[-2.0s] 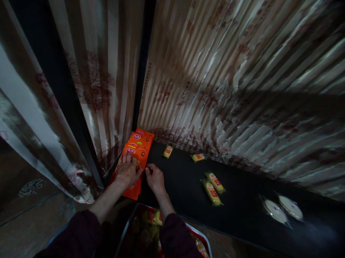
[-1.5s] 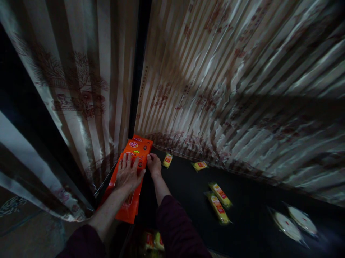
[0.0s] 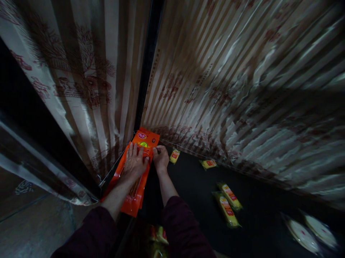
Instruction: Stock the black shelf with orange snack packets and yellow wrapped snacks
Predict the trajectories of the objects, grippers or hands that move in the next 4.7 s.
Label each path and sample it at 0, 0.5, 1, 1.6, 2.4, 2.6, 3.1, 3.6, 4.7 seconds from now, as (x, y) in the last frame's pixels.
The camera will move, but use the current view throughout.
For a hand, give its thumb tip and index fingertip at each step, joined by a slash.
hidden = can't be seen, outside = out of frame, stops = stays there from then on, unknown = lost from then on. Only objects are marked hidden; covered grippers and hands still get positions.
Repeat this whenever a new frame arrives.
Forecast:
left hand: (147, 158)/(142, 147) (143, 160)/(140, 149) (146, 169)/(143, 155) (143, 171)/(142, 157) (144, 171)/(142, 158) (144, 171)/(142, 159) (145, 170)/(143, 157) (143, 168)/(142, 154) (140, 166)/(137, 155)
right hand: (156, 148)/(156, 148) (153, 150)/(152, 150) (152, 151)/(151, 153) (155, 158)/(157, 153) (136, 145)/(138, 138) (138, 144)/(140, 139) (141, 143)/(141, 140) (159, 167)/(160, 159) (156, 176)/(157, 168)

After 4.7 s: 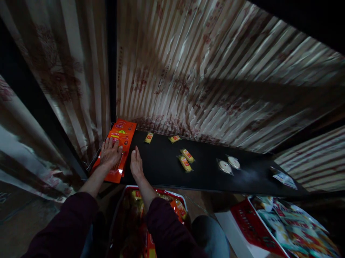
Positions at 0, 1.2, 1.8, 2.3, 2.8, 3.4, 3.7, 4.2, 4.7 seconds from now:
orange snack packet: (174, 211) (161, 235) (160, 239) (158, 242) (153, 235) (151, 236) (154, 237) (158, 236) (166, 223)
left hand: (120, 147)/(117, 141) (156, 237)/(163, 218) (152, 234)/(152, 219) (144, 218)/(145, 219) unknown
right hand: (134, 150)/(135, 146) (175, 223)/(171, 214) (175, 224)/(170, 216) (181, 226)/(177, 217) (177, 225)/(173, 215) (169, 231)/(175, 209) (167, 236)/(164, 229) (176, 231)/(170, 238) (183, 229)/(176, 234)

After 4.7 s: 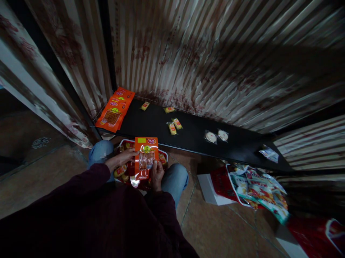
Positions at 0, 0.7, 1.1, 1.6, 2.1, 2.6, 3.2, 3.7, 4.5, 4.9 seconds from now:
orange snack packet: (146, 158) (144, 156) (146, 150) (153, 149) (152, 150) (146, 149) (136, 141) (129, 136) (117, 123) (116, 119)
left hand: (141, 153)/(142, 153) (141, 149)/(142, 148) (144, 146)/(146, 147) (150, 152)/(153, 154) (143, 156)/(144, 146) (139, 152)/(138, 144) (127, 142)/(127, 136) (120, 137)/(120, 133) (105, 126)/(108, 121) (105, 122)/(107, 117)
right hand: (156, 162)/(152, 166) (154, 162)/(154, 156) (142, 166)/(148, 155) (154, 165)/(155, 155) (159, 162)/(158, 155) (153, 158)/(151, 154) (141, 149)/(140, 147) (134, 142)/(133, 139) (122, 128)/(123, 124) (121, 126)/(122, 121)

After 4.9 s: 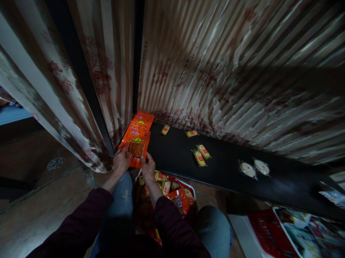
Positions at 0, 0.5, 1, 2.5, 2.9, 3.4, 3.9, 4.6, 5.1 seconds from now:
orange snack packet: (178, 203) (178, 203) (178, 203) (178, 203) (178, 203) (166, 212) (167, 210) (164, 209) (162, 204)
left hand: (126, 153)/(127, 145) (129, 149)/(127, 141) (138, 149)/(136, 140) (140, 147)/(137, 138) (140, 148)/(136, 138) (141, 148)/(138, 139) (165, 214)/(168, 202) (157, 207)/(161, 198) (157, 194)/(158, 192)
right hand: (143, 157)/(143, 150) (141, 154)/(142, 147) (140, 153)/(141, 147) (142, 148)/(145, 141) (148, 172)/(148, 161) (177, 207)/(174, 199) (178, 213)/(179, 203) (171, 209)/(171, 198) (166, 211)/(168, 197)

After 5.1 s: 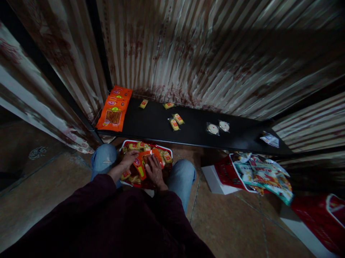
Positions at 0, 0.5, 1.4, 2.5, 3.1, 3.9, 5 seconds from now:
orange snack packet: (146, 163) (143, 158) (154, 153) (150, 143) (154, 135) (145, 138) (146, 143)
right hand: (147, 166)/(149, 157) (150, 166)/(150, 157) (161, 156)/(157, 154) (157, 153)/(157, 148) (160, 149)/(159, 142) (145, 153)/(145, 144) (159, 148)/(160, 143)

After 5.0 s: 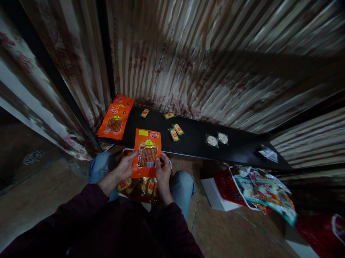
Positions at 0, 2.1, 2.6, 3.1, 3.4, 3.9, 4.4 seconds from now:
orange snack packet: (147, 154) (141, 144) (131, 135) (121, 126) (117, 123) stops
left hand: (141, 152)/(148, 152) (133, 148)/(135, 142) (123, 134)/(122, 128) (112, 125)/(111, 118) (110, 122)/(110, 116) (112, 122)/(112, 118) (116, 121)/(113, 117)
right hand: (159, 159)/(160, 153) (147, 151)/(145, 147) (135, 140)/(134, 136) (124, 130)/(122, 128) (120, 129)/(119, 127) stops

